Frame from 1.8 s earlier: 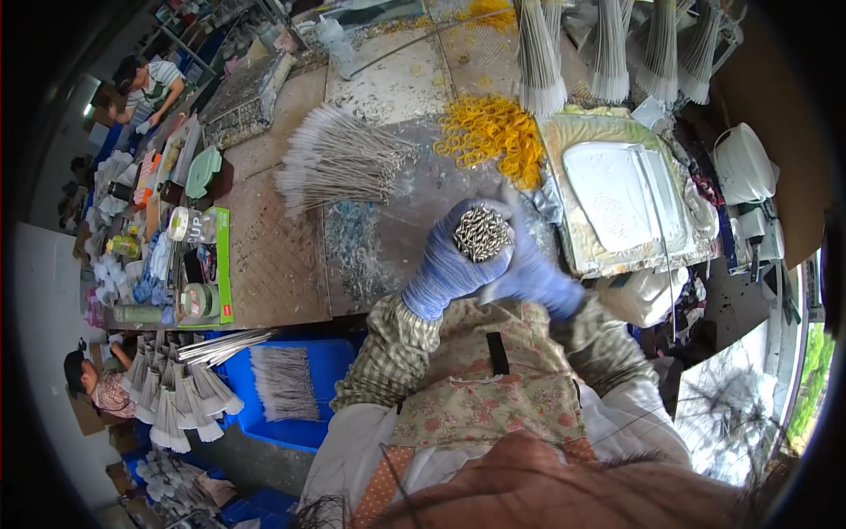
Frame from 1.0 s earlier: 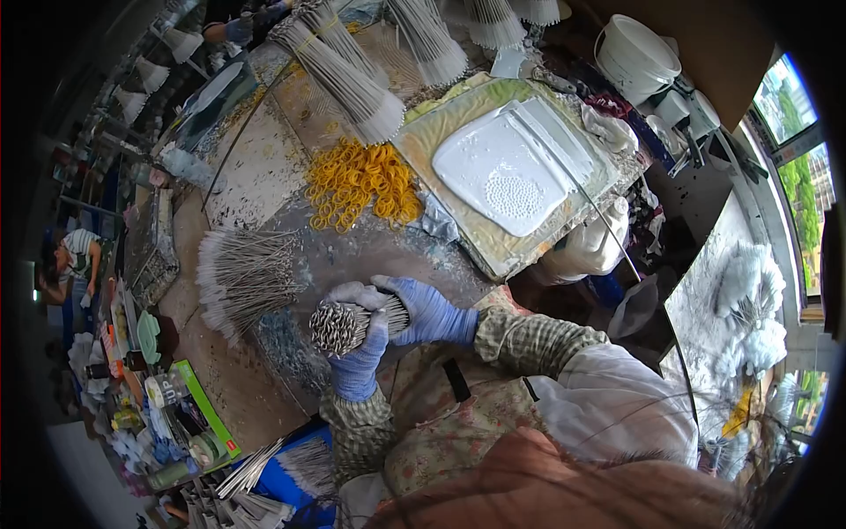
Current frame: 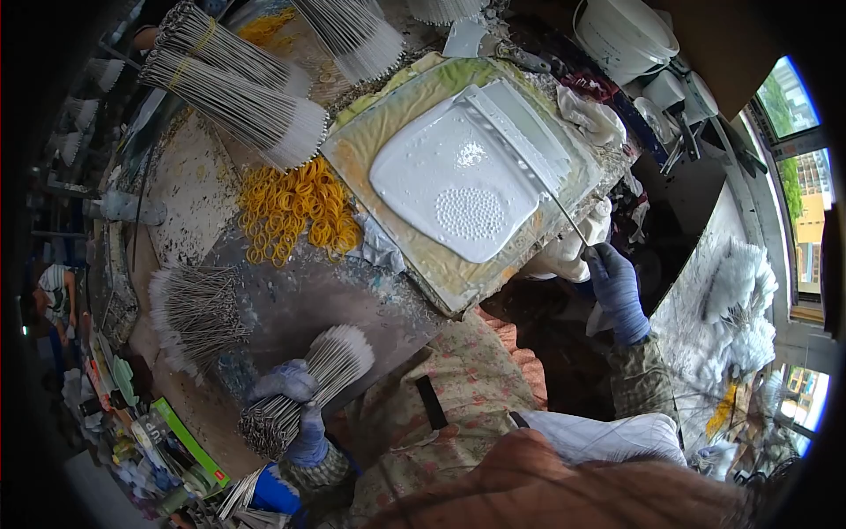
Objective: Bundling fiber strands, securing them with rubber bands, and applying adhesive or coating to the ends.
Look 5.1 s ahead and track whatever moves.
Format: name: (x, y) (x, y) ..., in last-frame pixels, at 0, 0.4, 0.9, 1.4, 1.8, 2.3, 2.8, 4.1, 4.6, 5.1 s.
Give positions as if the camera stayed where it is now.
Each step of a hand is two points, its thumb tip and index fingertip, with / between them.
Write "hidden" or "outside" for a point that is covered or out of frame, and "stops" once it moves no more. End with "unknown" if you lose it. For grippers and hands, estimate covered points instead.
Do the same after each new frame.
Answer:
bundle of wire brushes with white bristles: (307, 390) (309, 386) (308, 386) (309, 386) (308, 384) (309, 382) (308, 384) (448, 95) (442, 112) (447, 113)
thin metal spreading rod: (542, 183) (524, 197) (481, 228) (479, 223) (471, 227) (467, 234) (515, 194) hidden hidden hidden
left hand: (315, 406)/(292, 385) (311, 406)/(289, 391) (305, 404)/(285, 392) (314, 406)/(292, 393) (319, 410)/(292, 390) (317, 406)/(292, 388) (314, 407)/(289, 389) (507, 88)/(473, 48) (495, 95)/(461, 60) (496, 93)/(465, 61)
right hand: (589, 252)/(588, 255) (577, 264)/(575, 266) (554, 291)/(553, 292) (548, 288)/(547, 290) (543, 293)/(540, 298) (537, 298)/(536, 302) (569, 266)/(562, 271) (424, 185)/(434, 110) (436, 148)/(428, 131) (435, 147)/(440, 119)

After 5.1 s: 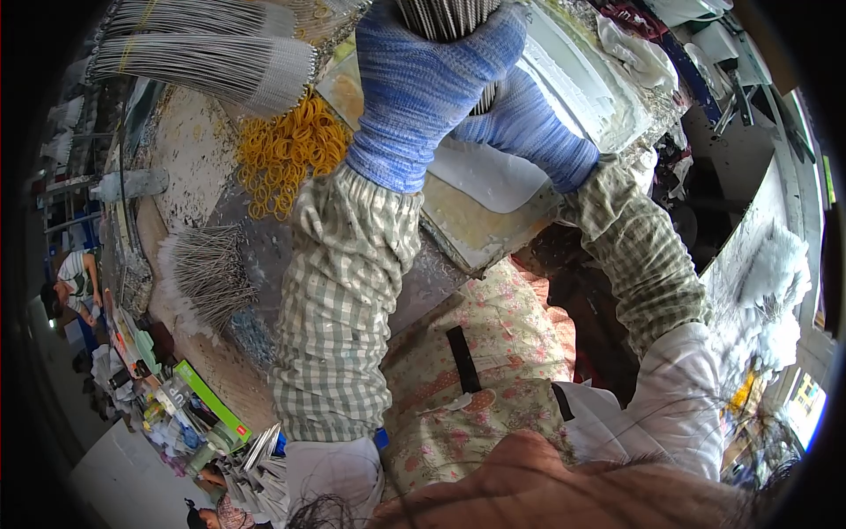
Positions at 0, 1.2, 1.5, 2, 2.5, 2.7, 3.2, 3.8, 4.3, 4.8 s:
bundle of wire brushes with white bristles: (456, 37) (473, 24) (470, 12) (463, 18) (226, 407) (229, 427) (230, 391) (246, 392) (235, 398) (222, 400)
yellow rubber band: hidden hidden hidden hidden hidden hidden hidden (209, 415) (237, 422) (200, 429)
left hand: (516, 7)/outside (527, 14)/outside (522, 9)/outside (512, 53)/(457, 1) (221, 387)/(202, 382) (235, 421)/(211, 400) (245, 394)/(212, 379) (263, 391)/(222, 375) (249, 394)/(206, 372) (253, 400)/(154, 377)
right hand: (448, 79)/(453, 47) (450, 121)/(448, 75) (443, 125)/(452, 47) (429, 152)/(423, 89) (345, 190)/(342, 188) (337, 182)/(337, 180) (256, 340)/(224, 324) (201, 420)/(167, 393) (262, 452)/(264, 403) (215, 480)/(161, 368)

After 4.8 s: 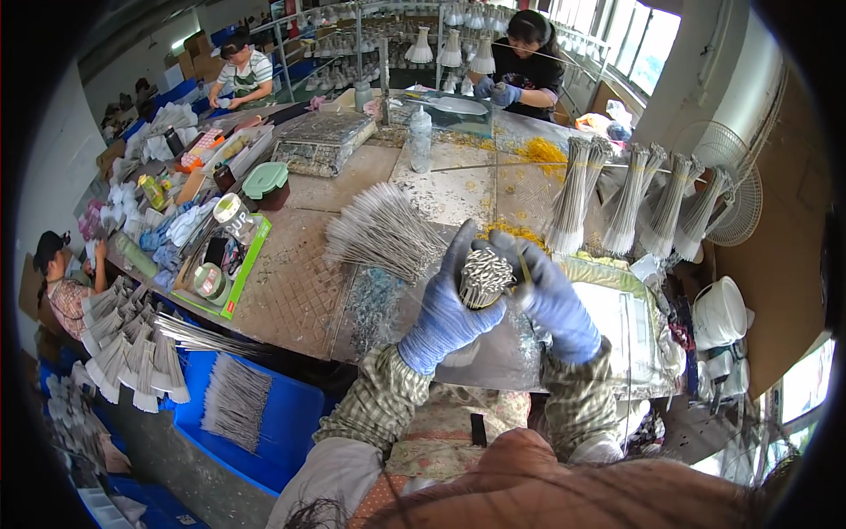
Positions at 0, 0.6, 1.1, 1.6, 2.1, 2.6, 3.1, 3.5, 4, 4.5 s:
bundle of wire brushes with white bristles: (482, 282) (490, 315) (497, 300) (488, 306) (498, 339) (503, 360) (493, 361) (492, 344) (388, 350) (249, 340)
yellow rubber band: (524, 271) (532, 276) (521, 298) hidden hidden hidden hidden hidden (409, 365) (257, 304)
left hand: (505, 302)/(466, 224) (514, 328)/(516, 297) (494, 310)/(490, 282) (484, 390)/(507, 371) (504, 375)/(501, 323) (500, 376)/(510, 342) (494, 377)/(507, 343) (488, 369)/(490, 337) (383, 352)/(397, 323) (264, 335)/(242, 318)
right hand: (518, 285)/(499, 235) (545, 249)/(536, 240) (523, 293)/(535, 279) (475, 347)/(481, 329) (462, 361)/(473, 334) (479, 341)/(489, 324) (462, 359)/(466, 334) (464, 359)/(471, 335) (448, 355)/(416, 379) (468, 347)/(457, 346)

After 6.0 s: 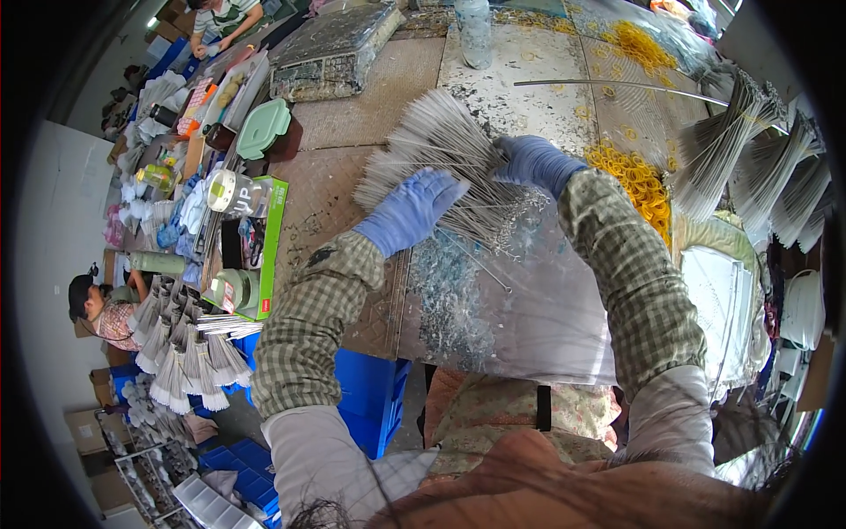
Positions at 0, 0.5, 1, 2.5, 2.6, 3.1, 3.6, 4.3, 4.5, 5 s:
bundle of wire brushes with white bristles: (434, 205) (427, 205) (423, 238) (600, 375) (607, 359) (631, 325) (575, 304) (574, 339) (566, 348) (565, 344)
left hand: (436, 216)/(457, 185) (430, 226)/(455, 183) (434, 247)/(453, 228) (648, 361)/(672, 285) (636, 381)/(678, 306) (646, 346)/(642, 272) (603, 347)/(607, 289) (562, 385)/(562, 341) (556, 414)/(556, 379) (548, 415)/(555, 394)
right hand: (493, 176)/(499, 156) (484, 188)/(496, 167) (479, 204)/(487, 151) (583, 452)/(639, 288) (583, 458)/(628, 288) (617, 460)/(726, 298) (558, 304)/(603, 284) (553, 380)/(569, 329) (564, 415)/(564, 365) (560, 409)/(570, 378)

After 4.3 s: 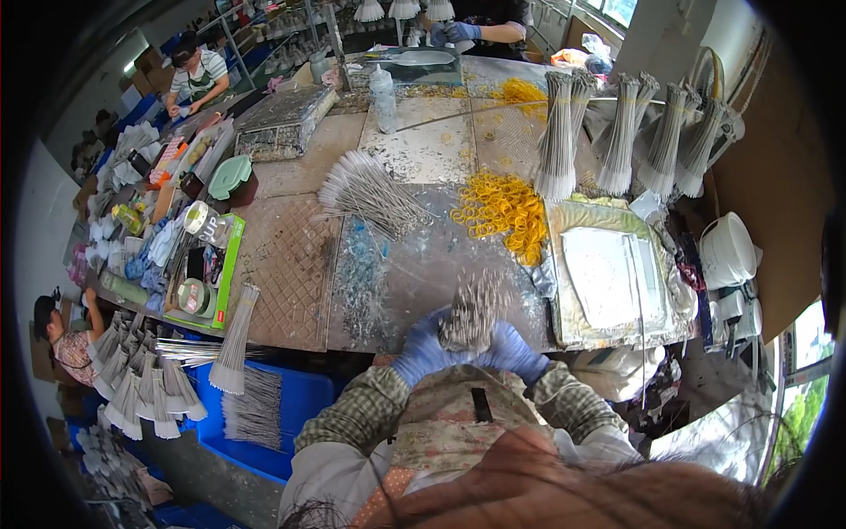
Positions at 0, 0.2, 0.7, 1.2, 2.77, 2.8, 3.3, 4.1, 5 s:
bundle of wire brushes with white bristles: (473, 315) (465, 320) (463, 315) (451, 336) (469, 292) (469, 297) (454, 316) (453, 330) (454, 320)
left hand: (472, 356)/(465, 321) (472, 380)/(468, 356) (464, 381)/(467, 364) (468, 406)/(471, 373) (478, 356)/(462, 316) (475, 366)/(462, 329) (466, 386)/(459, 361) (453, 381)/(456, 364) (466, 384)/(468, 371)
right hand: (464, 354)/(467, 309) (476, 373)/(472, 341) (472, 370)/(478, 349) (461, 397)/(454, 364) (464, 362)/(466, 320) (465, 370)/(469, 324) (465, 369)/(458, 360) (496, 350)/(475, 356) (464, 375)/(469, 353)

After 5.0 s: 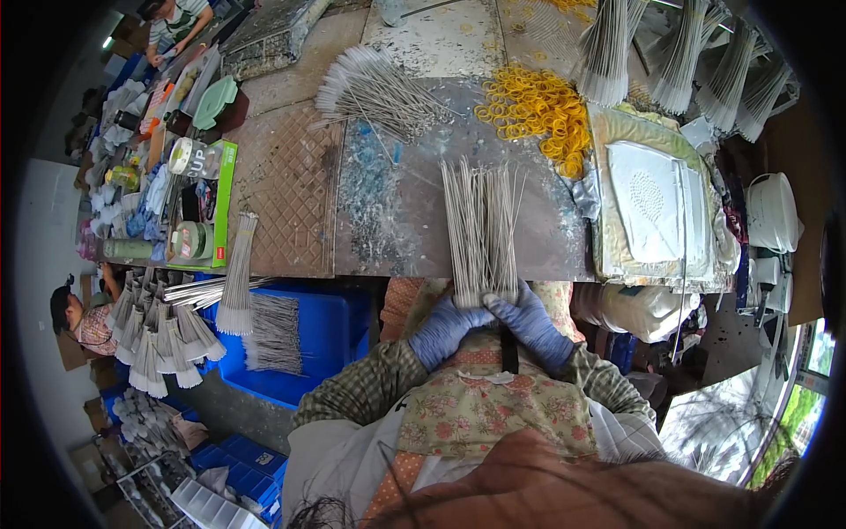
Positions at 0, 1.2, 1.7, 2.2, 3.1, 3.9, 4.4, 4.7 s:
bundle of wire brushes with white bristles: (481, 238) (393, 247) (479, 252) (441, 275) (505, 218) (495, 251) (483, 235) (361, 255)
left hand: (492, 315)/(495, 298) (408, 336)/(412, 329) (478, 306)/(490, 286) (450, 296)/(477, 251) (498, 277)/(483, 223) (489, 324)/(481, 288) (468, 313)/(464, 299) (358, 347)/(362, 321)
right hand: (491, 304)/(497, 276) (576, 326)/(565, 296) (516, 296)/(494, 279) (477, 357)/(458, 308) (486, 279)/(474, 238) (492, 326)/(501, 280) (509, 313)/(514, 279) (597, 324)/(594, 290)

